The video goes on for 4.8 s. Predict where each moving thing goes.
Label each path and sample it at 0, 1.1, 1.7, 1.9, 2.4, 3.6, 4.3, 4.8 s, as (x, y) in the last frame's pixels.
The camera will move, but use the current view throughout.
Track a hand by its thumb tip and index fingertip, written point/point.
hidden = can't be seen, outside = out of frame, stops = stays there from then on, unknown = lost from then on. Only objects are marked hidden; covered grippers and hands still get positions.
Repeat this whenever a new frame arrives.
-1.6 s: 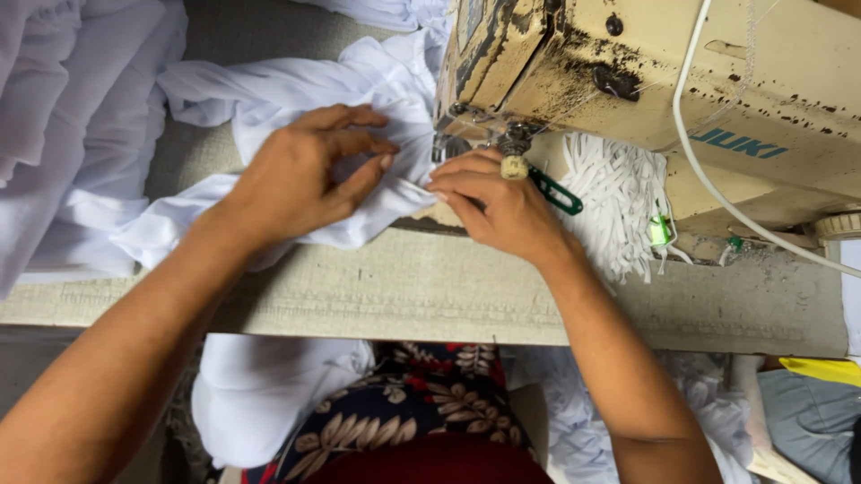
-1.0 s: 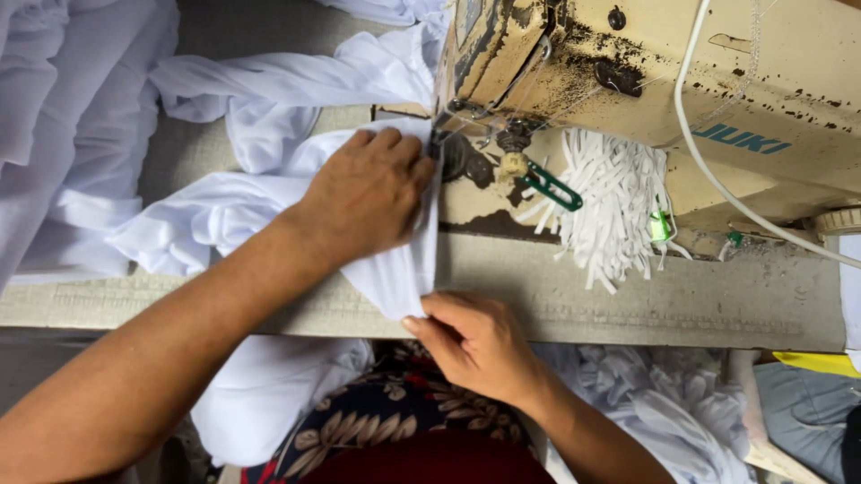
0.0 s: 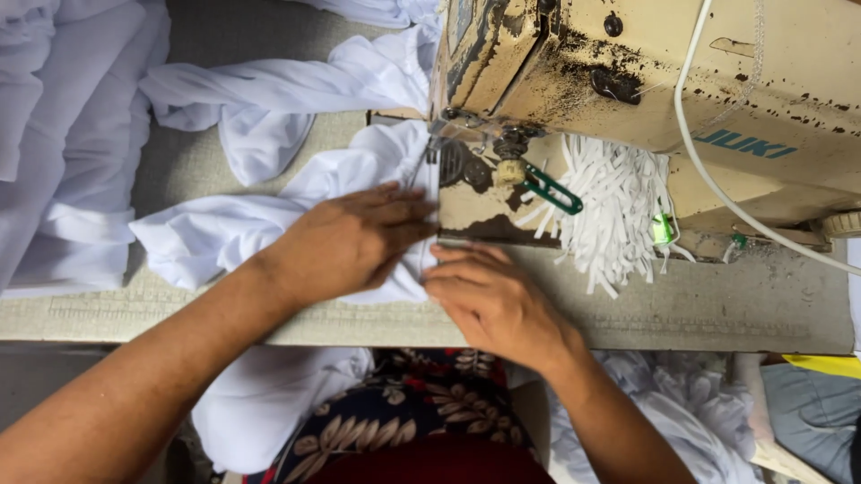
white fabric sleeve: (303, 208) (330, 232) (310, 203) (310, 195) (315, 178) (329, 200) (279, 144) (307, 159)
white fabric sleeve: (269, 397) (269, 397) (269, 397) (269, 397) (269, 397) (269, 397) (269, 397) (272, 376)
left hand: (408, 253)/(444, 223) (434, 354)/(430, 332) (408, 252)/(436, 229) (416, 239)/(434, 221) (374, 257)/(370, 242) (416, 263)/(419, 234) (389, 153)/(402, 141) (339, 407)/(358, 385)
right hand: (435, 296)/(425, 289) (457, 309)/(453, 305) (423, 324)/(417, 316) (431, 297)/(417, 292) (435, 226)/(421, 203) (425, 319)/(415, 319) (392, 236)/(386, 193) (385, 391)/(376, 358)

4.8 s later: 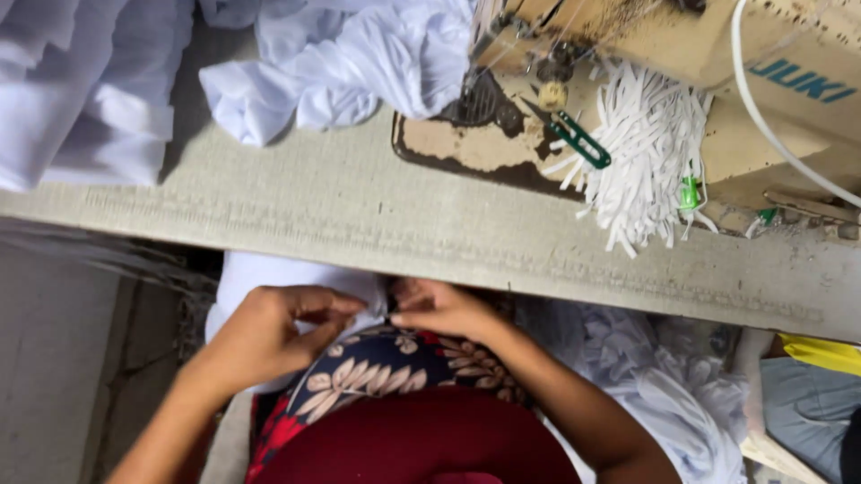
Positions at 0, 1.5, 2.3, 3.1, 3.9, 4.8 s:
white fabric sleeve: (289, 285) (315, 360) (360, 348) (444, 295) (446, 214) (446, 204)
left hand: (351, 324)/(370, 308) (403, 432)/(402, 416) (467, 430)/(546, 370) (428, 250)/(427, 239) (443, 53)/(437, 25) (262, 225)/(282, 206)
right hand: (392, 329)/(384, 299) (368, 376)/(351, 353) (425, 361)/(405, 337) (483, 271)/(484, 280) (582, 100)/(592, 114) (571, 250)/(565, 235)

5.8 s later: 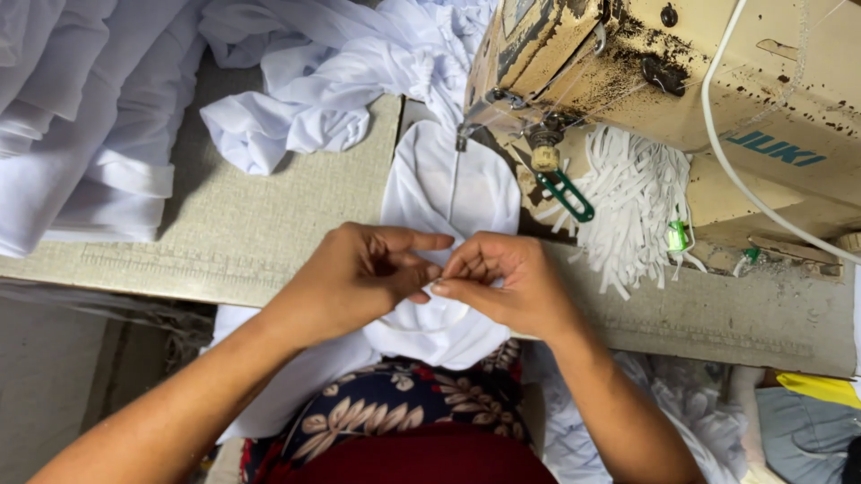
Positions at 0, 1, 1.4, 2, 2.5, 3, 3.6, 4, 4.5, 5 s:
white fabric sleeve: (447, 235) (447, 235) (441, 255) (443, 247) (450, 250) (458, 256) (395, 246) (394, 251) (400, 267) (357, 209)
white elastic strip: (428, 327) (455, 254) (453, 233) (459, 206) hidden hidden hidden hidden hidden hidden
green thread snips: (565, 194) (565, 194) (565, 194) (565, 194) (565, 194) (565, 194) (563, 170) (509, 156) (578, 188) (578, 188)
left hand: (438, 276)/(452, 240) (457, 172)/(449, 171) (451, 172)/(448, 147) (436, 156)/(445, 157) (474, 189)/(484, 152) (492, 198)/(488, 142) (449, 168)/(459, 160) (455, 170)/(469, 168) (456, 242)/(455, 228) (348, 210)/(394, 188)
right hand: (434, 291)/(441, 273) (470, 177)/(469, 169) (467, 169)/(466, 152) (494, 175)/(468, 167) (664, 198)/(668, 200) (767, 236)/(744, 249) (562, 165)/(565, 160) (497, 167)/(513, 155) (460, 248)/(477, 195) (395, 310)/(421, 313)

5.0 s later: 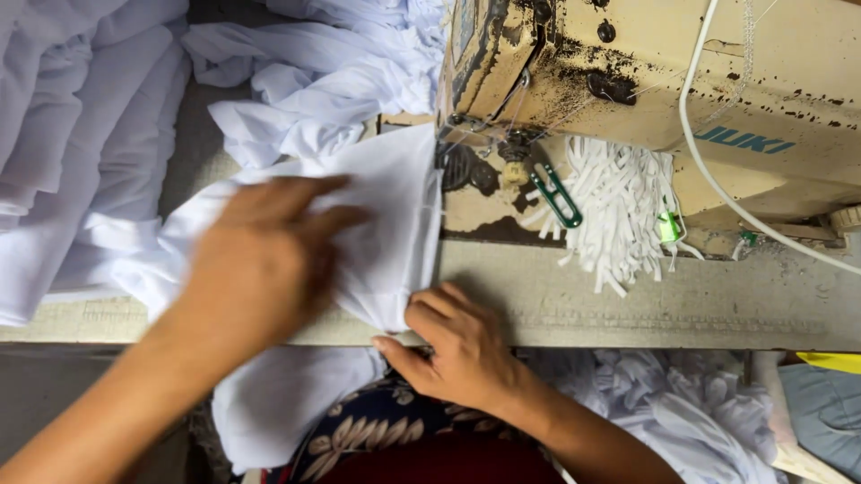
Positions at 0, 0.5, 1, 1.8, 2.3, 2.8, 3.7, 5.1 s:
white fabric sleeve: (330, 242) (303, 245) (317, 263) (311, 242) (278, 228) (318, 254) (287, 228) (297, 248)
left hand: (325, 242)/(367, 215) (420, 293)/(398, 296) (435, 356)/(418, 335) (384, 171)/(404, 158) (442, 241)/(433, 227) (435, 366)/(453, 325) (397, 190)/(407, 181) (413, 251)/(440, 229)
right hand: (381, 333)/(409, 332) (457, 321)/(456, 333) (450, 326)/(441, 313) (443, 220)/(431, 215) (408, 325)/(419, 313) (455, 319)/(455, 268) (439, 212)/(426, 211) (436, 316)/(427, 309)

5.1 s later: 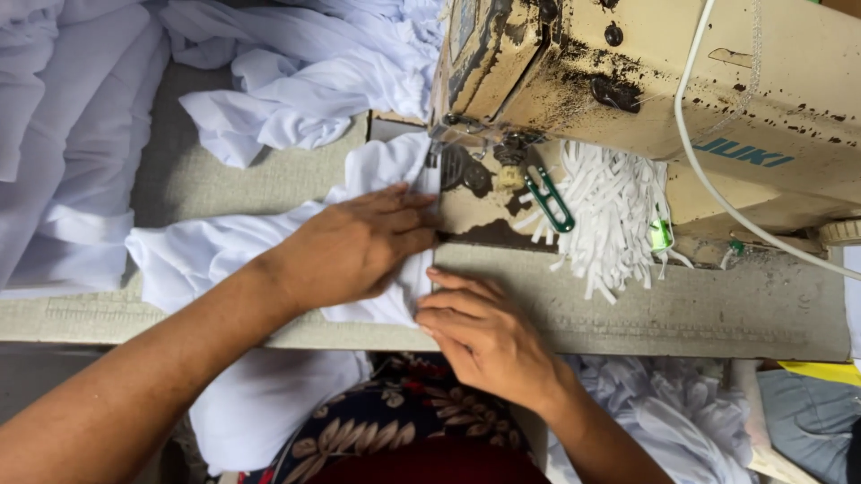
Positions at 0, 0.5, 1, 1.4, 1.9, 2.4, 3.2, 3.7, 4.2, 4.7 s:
white fabric sleeve: (282, 249) (296, 226) (290, 239) (286, 214) (291, 224) (272, 174) (291, 180) stops
white fabric sleeve: (269, 403) (269, 403) (269, 403) (269, 403) (269, 403) (269, 403) (260, 374) (287, 393) (329, 412) (278, 411)
left hand: (403, 255)/(433, 234) (379, 204)/(385, 194) (419, 277)/(406, 266) (411, 220)/(424, 204) (414, 272)/(407, 253) (403, 187)/(406, 171) (350, 366)/(334, 344) (191, 361)/(207, 364) outside (172, 428)/(198, 367)
right hand: (426, 323)/(417, 316) (432, 220)/(420, 219) (421, 339)/(406, 328) (432, 262)/(418, 259) (418, 321)/(403, 319) (413, 232)/(398, 223) (360, 368)/(352, 339) (375, 380)/(381, 347) (351, 430)/(344, 427) (450, 385)/(432, 354)

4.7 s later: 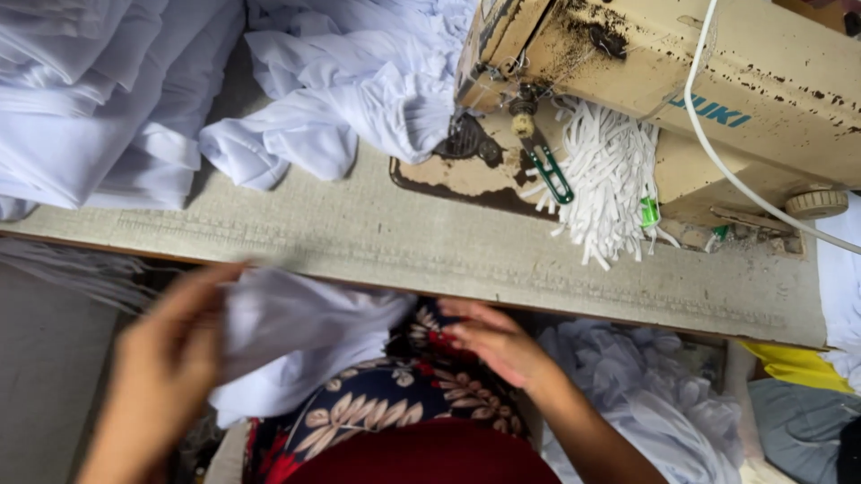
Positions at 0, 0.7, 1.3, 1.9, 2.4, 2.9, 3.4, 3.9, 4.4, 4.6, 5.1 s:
white fabric sleeve: (303, 323) (322, 340) (418, 310) (443, 242) (444, 233) (445, 209) stops
white elastic strip: hidden hidden hidden hidden hidden (492, 242) (403, 257) (425, 266) (433, 269) (428, 261) (446, 215)
left hand: (217, 312)/(245, 263) (210, 298)/(232, 240) (431, 289)/(418, 294) (433, 131)/(432, 127) (438, 112)/(435, 104) (463, 244)/(476, 191) (260, 253)/(257, 232) (304, 195)/(311, 197) (427, 244)/(446, 223) (429, 230)/(451, 206) (446, 145)/(445, 143)
right hand: (453, 335)/(438, 310) (454, 359)/(444, 346) (464, 311)/(472, 320) (474, 150)/(482, 153) (538, 135)/(556, 127) (465, 248)/(467, 250) (547, 276)/(544, 265) (556, 243)/(544, 231) (423, 258)/(437, 248) (426, 244)/(439, 226) (463, 155)/(459, 148)

